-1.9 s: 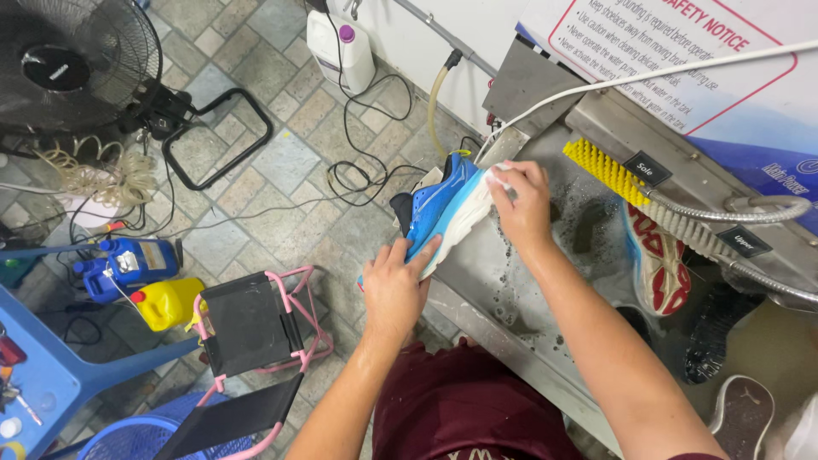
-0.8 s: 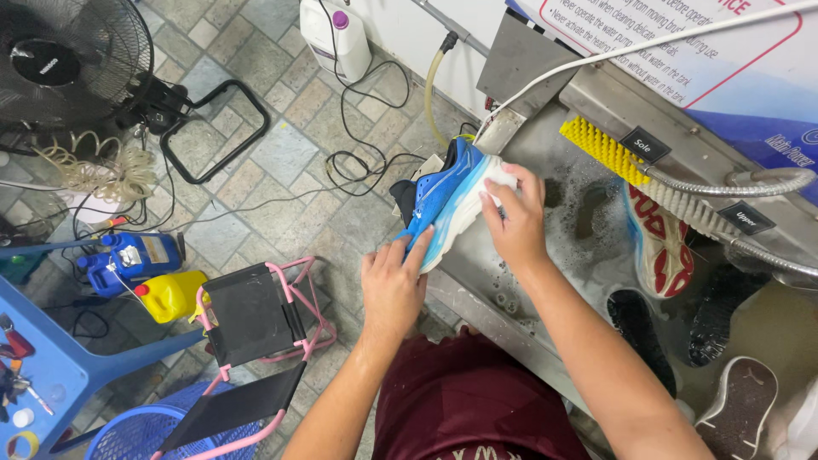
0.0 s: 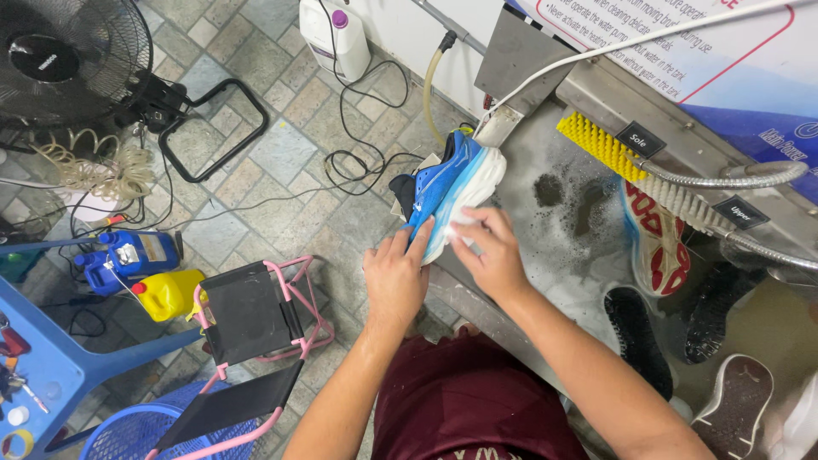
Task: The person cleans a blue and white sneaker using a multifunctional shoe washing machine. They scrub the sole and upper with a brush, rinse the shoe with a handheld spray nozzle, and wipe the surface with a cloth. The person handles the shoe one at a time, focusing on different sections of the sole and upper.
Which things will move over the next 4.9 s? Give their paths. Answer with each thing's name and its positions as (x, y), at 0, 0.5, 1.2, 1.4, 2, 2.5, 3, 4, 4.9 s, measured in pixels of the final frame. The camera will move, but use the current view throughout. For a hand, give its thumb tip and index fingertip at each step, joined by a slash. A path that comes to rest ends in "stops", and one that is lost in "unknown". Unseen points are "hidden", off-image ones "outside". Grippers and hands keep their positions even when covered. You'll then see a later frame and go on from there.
blue and white sneaker: (452, 190) (445, 195) (470, 198) (475, 193) (495, 187) (509, 180) (507, 183) (505, 187) (490, 186)
white cleaning sponge: (460, 224) (467, 200) (482, 251) (486, 261) (542, 242) (533, 239) (531, 244) (538, 219) (507, 240)
left hand: (421, 265)/(429, 218) (435, 264)/(414, 243) (458, 268)/(447, 246) (463, 262)/(455, 241) (491, 255)/(475, 222) (504, 250)/(494, 212) (500, 255)/(489, 213) (495, 263)/(488, 225) (472, 263)/(459, 223)
right hand: (453, 240)/(453, 227) (460, 218)/(462, 205) (477, 264)/(481, 250) (476, 274)/(478, 260) (522, 255)/(533, 241) (516, 257)/(525, 241) (520, 255)/(527, 246) (527, 230)/(529, 220) (496, 254)/(501, 243)

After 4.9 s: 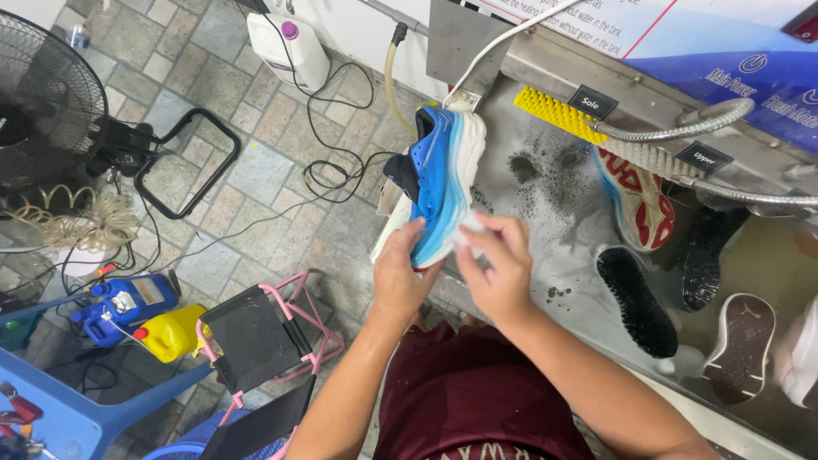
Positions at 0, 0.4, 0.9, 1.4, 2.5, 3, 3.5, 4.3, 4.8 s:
blue and white sneaker: (445, 179) (425, 180) (428, 189) (431, 183) (434, 183) (423, 188) (397, 204) (384, 219) (387, 214)
white cleaning sponge: (468, 230) (480, 223) (470, 222) (434, 225) (446, 207) (478, 153) (507, 161) (478, 184) (481, 183)
left hand: (442, 258)/(420, 222) (406, 259)/(405, 230) (396, 266)/(391, 250) (416, 253)/(391, 216) (419, 248)/(402, 198) (446, 228)/(402, 166) (441, 211)/(417, 162) (438, 222)/(419, 179) (436, 225)/(417, 178)
right hand: (460, 246)/(462, 235) (507, 212)/(489, 209) (477, 227)/(485, 199) (428, 243)/(437, 206) (444, 218)/(443, 193) (469, 158)/(475, 136) (505, 170)/(513, 144) (460, 195)/(471, 177) (472, 186)/(477, 173)

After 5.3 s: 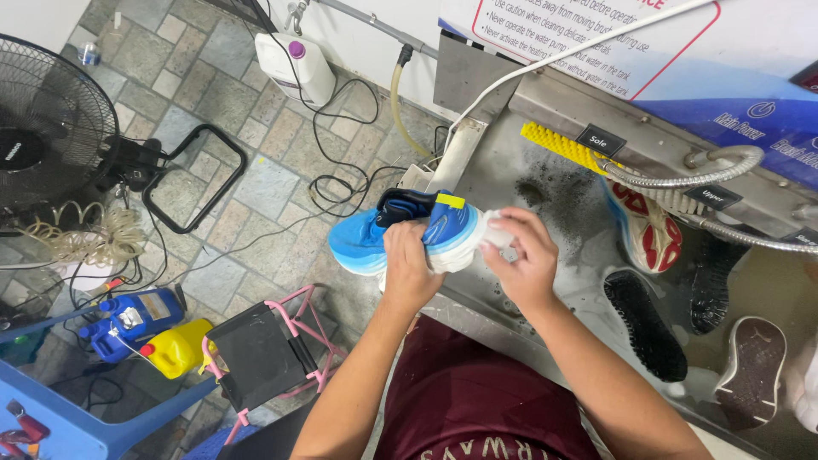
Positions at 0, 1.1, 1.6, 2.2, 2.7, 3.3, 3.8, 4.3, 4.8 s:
blue and white sneaker: (406, 234) (427, 240) (432, 211) (384, 221) (384, 230) (380, 225) (373, 224) (374, 223) (378, 228)
white cleaning sponge: (497, 231) (476, 220) (466, 249) (425, 205) (428, 277) (431, 301) (429, 304) (426, 289) (414, 224)
left hand: (442, 258)/(428, 226) (457, 286)/(431, 246) (420, 305)/(413, 276) (400, 266)/(400, 263) (399, 268)/(406, 281) (402, 262)/(402, 286) (399, 259)/(404, 281) (401, 257)/(412, 264) (407, 261)/(414, 261)
right hand: (485, 243)/(492, 225) (485, 221)/(476, 211) (463, 272)/(469, 237) (426, 207)/(430, 183) (419, 279)/(418, 267) (425, 286)/(426, 278) (421, 290)/(423, 282) (426, 287)/(425, 278) (411, 232)/(414, 223)

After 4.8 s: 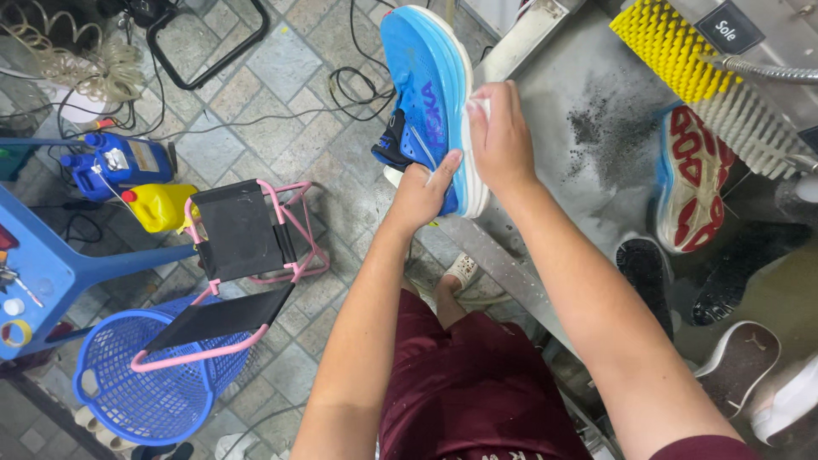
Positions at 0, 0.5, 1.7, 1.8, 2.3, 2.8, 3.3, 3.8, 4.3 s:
blue and white sneaker: (432, 109) (433, 119) (446, 144) (450, 142) (455, 148) (430, 135) (449, 120) (445, 107) (448, 102)
white cleaning sponge: (478, 109) (476, 221) (471, 168) (484, 137) (478, 167) (490, 109) (474, 155) (503, 81) (492, 116)
left hand: (455, 155)/(460, 161) (445, 156)/(451, 156) (442, 173)/(442, 148) (445, 173)/(445, 150) (449, 176)/(450, 156) (423, 159)/(397, 123) (461, 184)/(440, 104) (456, 179)/(443, 97) (456, 167)/(452, 92)
right hand: (472, 118)/(479, 107) (472, 217)/(484, 205) (463, 175)/(484, 159) (472, 150)/(496, 138) (470, 173)/(487, 159) (482, 117)/(487, 93) (472, 160)/(480, 137) (486, 69)/(503, 65) (474, 111)/(491, 102)

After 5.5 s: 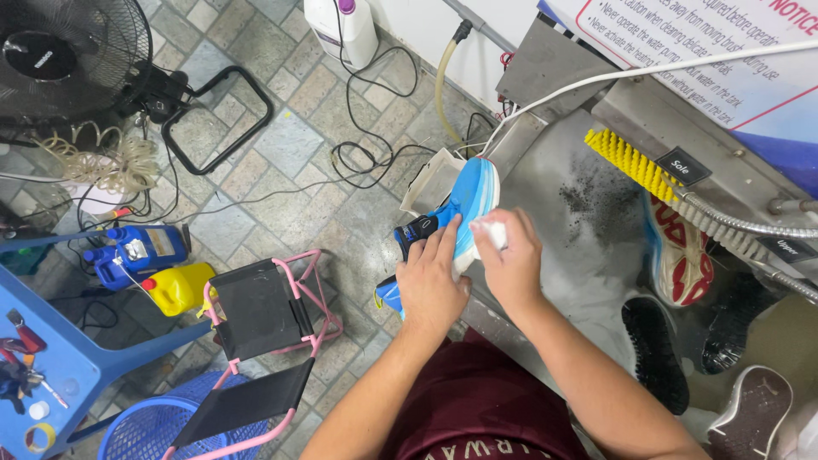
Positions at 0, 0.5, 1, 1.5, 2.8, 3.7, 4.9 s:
white cleaning sponge: (492, 234) (514, 154) (524, 217) (531, 212) (505, 240) (504, 243) (484, 264)
left hand: (463, 283)/(453, 214) (447, 280)/(462, 223) (448, 279)/(464, 220) (449, 270)/(461, 214) (451, 270)/(463, 216) (458, 273)/(469, 216) (422, 267)/(415, 283)
right hand: (479, 218)/(491, 212) (507, 144)/(509, 147) (507, 207)/(516, 207) (523, 218)/(536, 199) (488, 264)/(492, 246) (490, 254)/(498, 241) (481, 273)/(486, 251)

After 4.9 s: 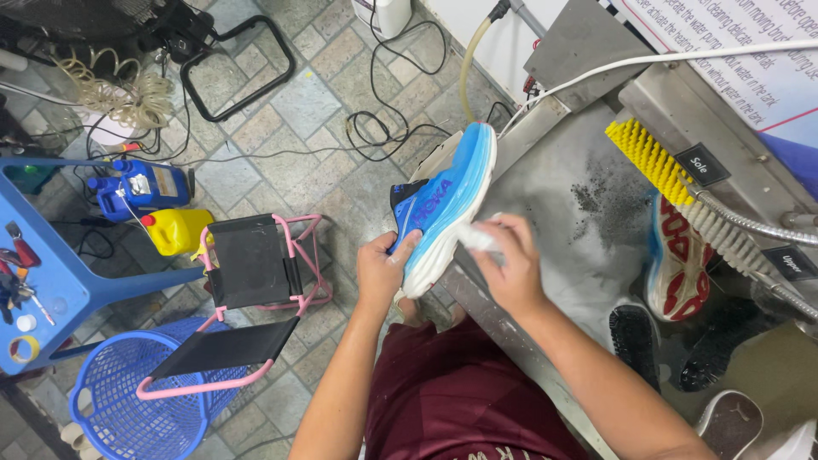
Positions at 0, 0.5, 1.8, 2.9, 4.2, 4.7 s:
blue and white sneaker: (444, 207) (443, 208) (443, 179) (451, 179) (398, 201) (264, 201)
white cleaning sponge: (478, 238) (481, 240) (487, 251) (501, 241) hidden hidden
left hand: (417, 235)/(407, 251) (418, 233)/(407, 249) (453, 214)/(448, 207) (467, 219)/(463, 220) (342, 212)/(371, 196) (238, 239)/(246, 216)

